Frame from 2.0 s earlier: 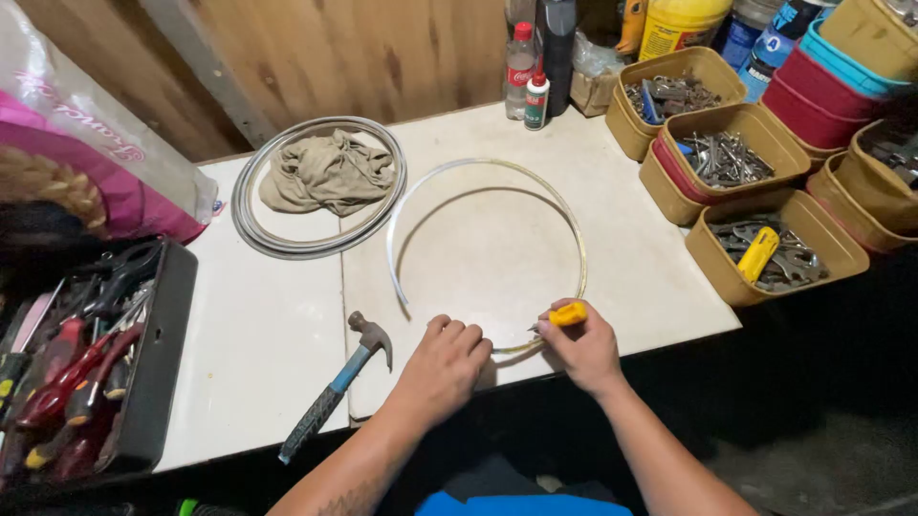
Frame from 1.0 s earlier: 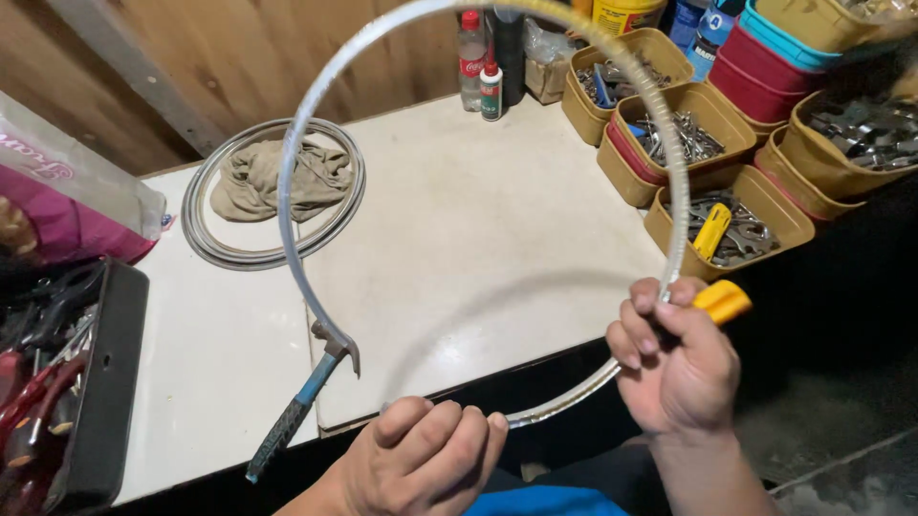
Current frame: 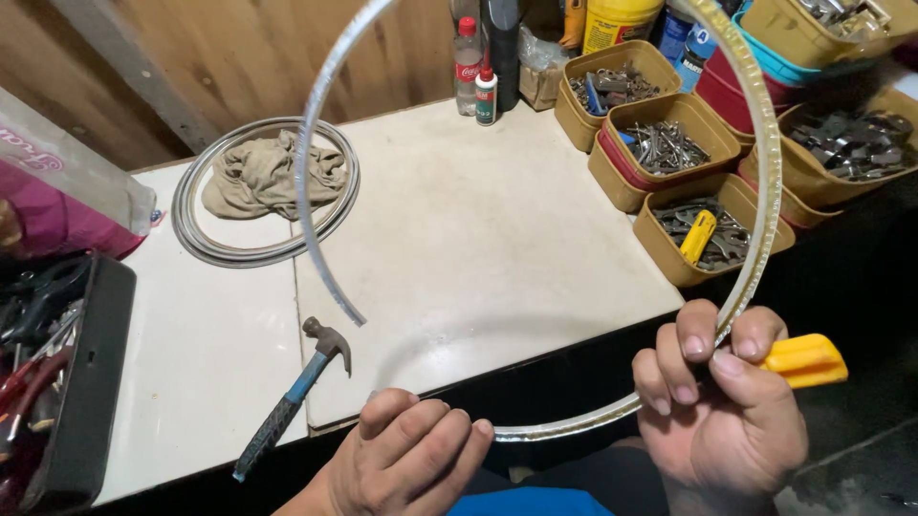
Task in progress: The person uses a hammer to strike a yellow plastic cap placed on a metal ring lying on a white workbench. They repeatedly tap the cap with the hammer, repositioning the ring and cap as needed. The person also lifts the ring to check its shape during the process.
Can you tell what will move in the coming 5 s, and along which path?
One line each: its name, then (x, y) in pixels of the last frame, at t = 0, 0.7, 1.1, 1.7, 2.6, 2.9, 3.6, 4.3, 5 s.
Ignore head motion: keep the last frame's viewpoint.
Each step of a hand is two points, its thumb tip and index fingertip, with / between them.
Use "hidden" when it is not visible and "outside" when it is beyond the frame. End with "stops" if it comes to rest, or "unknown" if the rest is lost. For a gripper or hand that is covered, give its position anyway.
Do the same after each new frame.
open silver and gold metal ring: (767, 129) (683, 220) (683, 229) (735, 149) (845, 147) (857, 149) (547, 248) (540, 237) (539, 237)
stubby yellow-handled screwdriver: (793, 363) (757, 348) (754, 352) (751, 411) (722, 500) (721, 504) (568, 318) (477, 295) (470, 302)
left hand: (465, 422)/(481, 428) (444, 420)/(457, 408) (439, 413)/(452, 400) (407, 397)/(435, 379) (395, 380)/(409, 382) (390, 378)/(407, 385) (434, 355)/(433, 351) (437, 343)/(437, 344) (435, 342)/(436, 341)
right hand: (721, 366)/(743, 359) (702, 351)/(716, 346) (698, 353)/(709, 349) (674, 426)/(699, 416) (641, 500)/(667, 500) (643, 509)/(667, 505) (555, 331)/(547, 324) (463, 313)/(464, 288) (458, 328)/(466, 295)

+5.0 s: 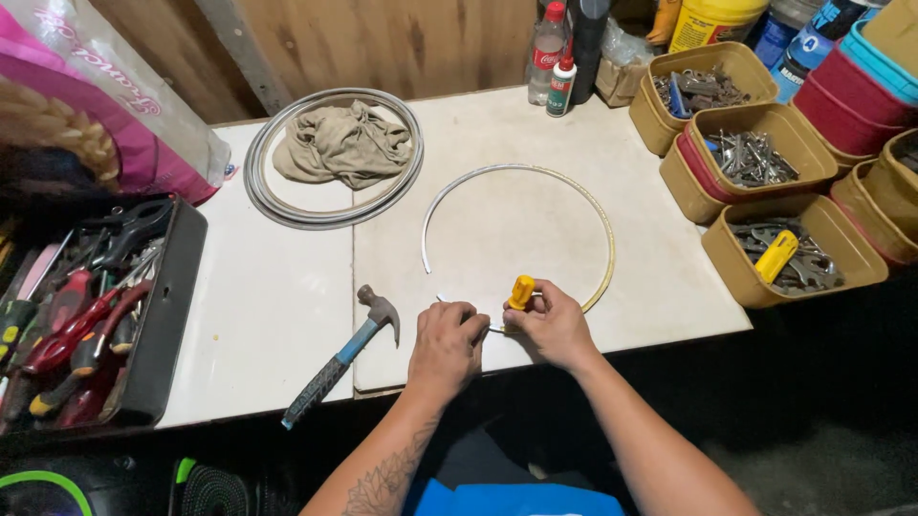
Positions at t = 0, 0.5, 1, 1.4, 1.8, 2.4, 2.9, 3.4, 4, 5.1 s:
claw hammer with blue and black handle: (349, 351) (349, 351) (349, 351) (349, 351) (355, 340) (450, 360) (435, 337) stops
stubby yellow-handled screwdriver: (522, 292) (523, 292) (522, 293) (514, 297) (523, 292) (559, 280) (524, 290) (516, 288) (513, 289) (507, 292)
left hand: (484, 327)/(485, 327) (483, 327)/(486, 326) (484, 327)/(485, 327) (483, 327)/(480, 315) (378, 357)/(361, 326) (447, 372)/(444, 372) (430, 351)/(427, 348) stops
right hand: (507, 316)/(518, 285) (508, 315)/(520, 287) (508, 315)/(520, 287) (501, 320)/(509, 294) (512, 313)/(514, 298) (542, 298)/(547, 291) (510, 307)/(516, 305) (505, 305)/(512, 297) (502, 306)/(509, 296) (496, 311)/(504, 300)

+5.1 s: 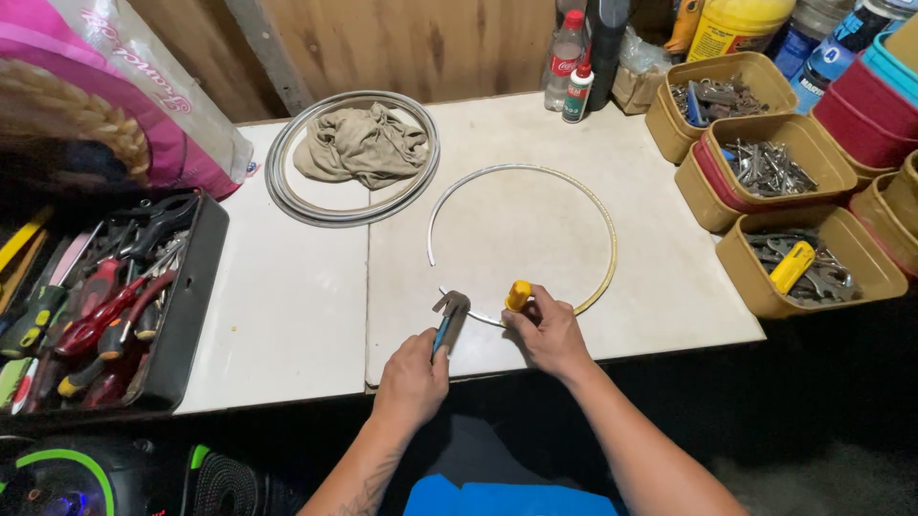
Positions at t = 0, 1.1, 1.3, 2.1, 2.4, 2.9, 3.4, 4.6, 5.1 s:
claw hammer with blue and black handle: (440, 334) (440, 333) (441, 318) (452, 334) (451, 335) (451, 335) (452, 337) (464, 333) (491, 316)
left hand: (442, 351)/(438, 345) (442, 349)/(440, 348) (443, 331)/(439, 318) (451, 352)/(451, 338) (451, 355)/(450, 338) (451, 355)/(450, 338) (450, 357)/(448, 339) (462, 356)/(463, 329) (482, 349)/(483, 311)

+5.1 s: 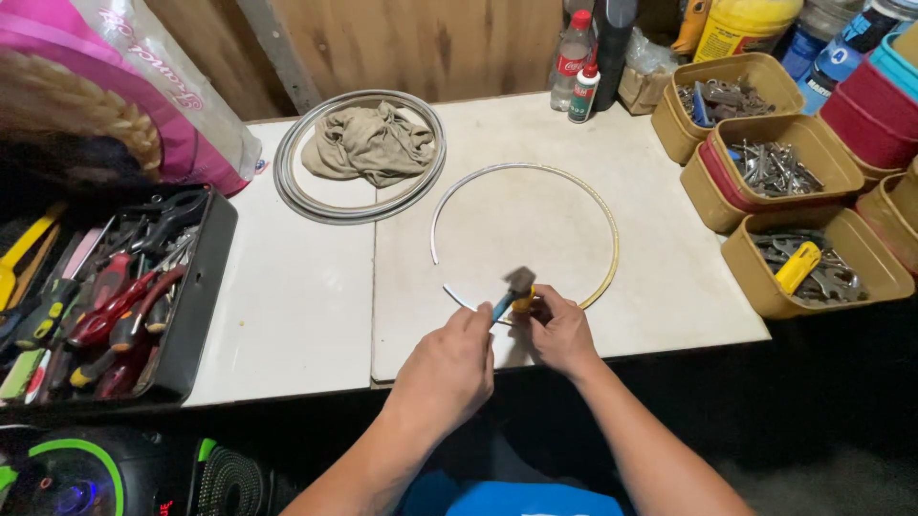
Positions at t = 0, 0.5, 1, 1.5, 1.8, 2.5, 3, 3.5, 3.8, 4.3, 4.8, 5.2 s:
claw hammer with blue and black handle: (498, 311) (498, 298) (482, 303) (485, 304) (495, 309) (500, 301) (506, 314) (498, 309) (413, 309) (360, 319) stops
stubby yellow-handled screwdriver: (524, 301) (529, 293) (524, 296) (524, 296) (522, 302) (527, 298) (523, 308) (524, 302) (555, 291) stops
left hand: (488, 344)/(489, 307) (489, 330)/(488, 291) (474, 334)/(470, 298) (478, 334)/(474, 297) (488, 339)/(489, 301) (492, 334)/(490, 291) (489, 351)/(495, 312) (490, 341)/(489, 306) (407, 334)/(408, 306) (368, 336)/(367, 309) (377, 328)/(363, 307) (376, 328)/(362, 309)
right hand: (524, 314)/(517, 295) (519, 308)/(526, 297) (516, 314)/(521, 297) (517, 314)/(521, 295) (509, 314)/(520, 298) (511, 315)/(523, 300) (510, 321)/(518, 297) (511, 319)/(520, 306) (530, 300)/(545, 292) (535, 305)/(552, 294) stops

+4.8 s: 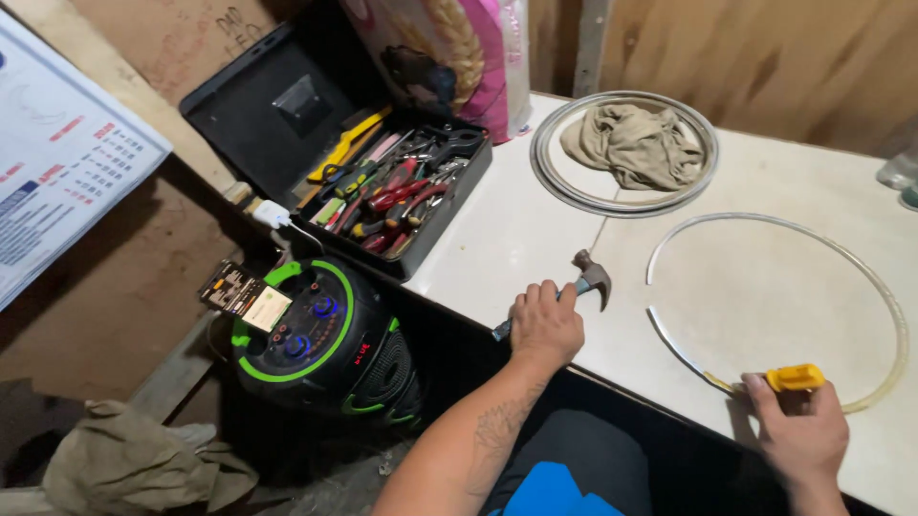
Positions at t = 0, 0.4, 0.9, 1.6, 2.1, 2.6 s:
stubby yellow-handled screwdriver: (790, 378) (789, 377) (829, 392) outside outside outside
right hand: (753, 377)/(781, 386) (751, 375)/(778, 380) (786, 380)/(803, 385) outside outside (892, 426)/(897, 427)

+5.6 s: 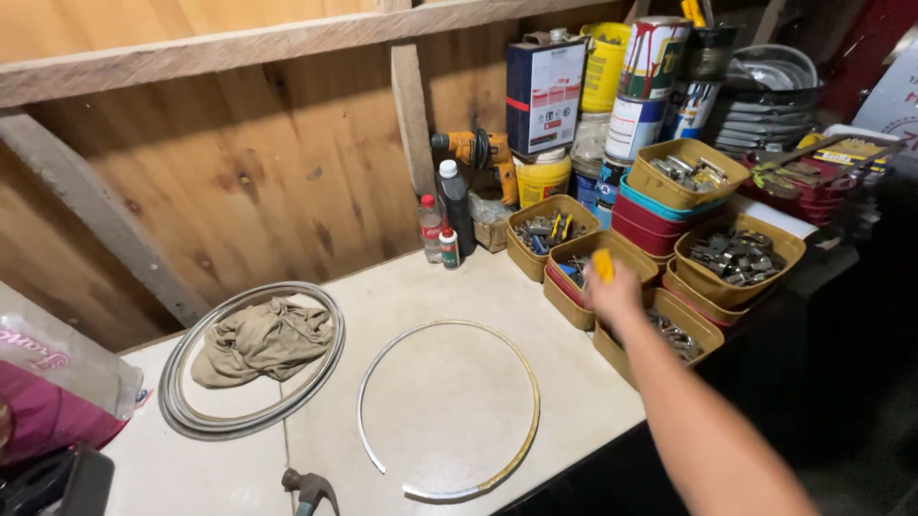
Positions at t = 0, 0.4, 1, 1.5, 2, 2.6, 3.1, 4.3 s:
stubby yellow-handled screwdriver: (602, 267) (544, 387) (561, 384) (567, 390) stops
right hand: (586, 270)/(594, 273) (530, 390)/(543, 391) (548, 392)/(548, 380) (562, 395)/(555, 382) stops

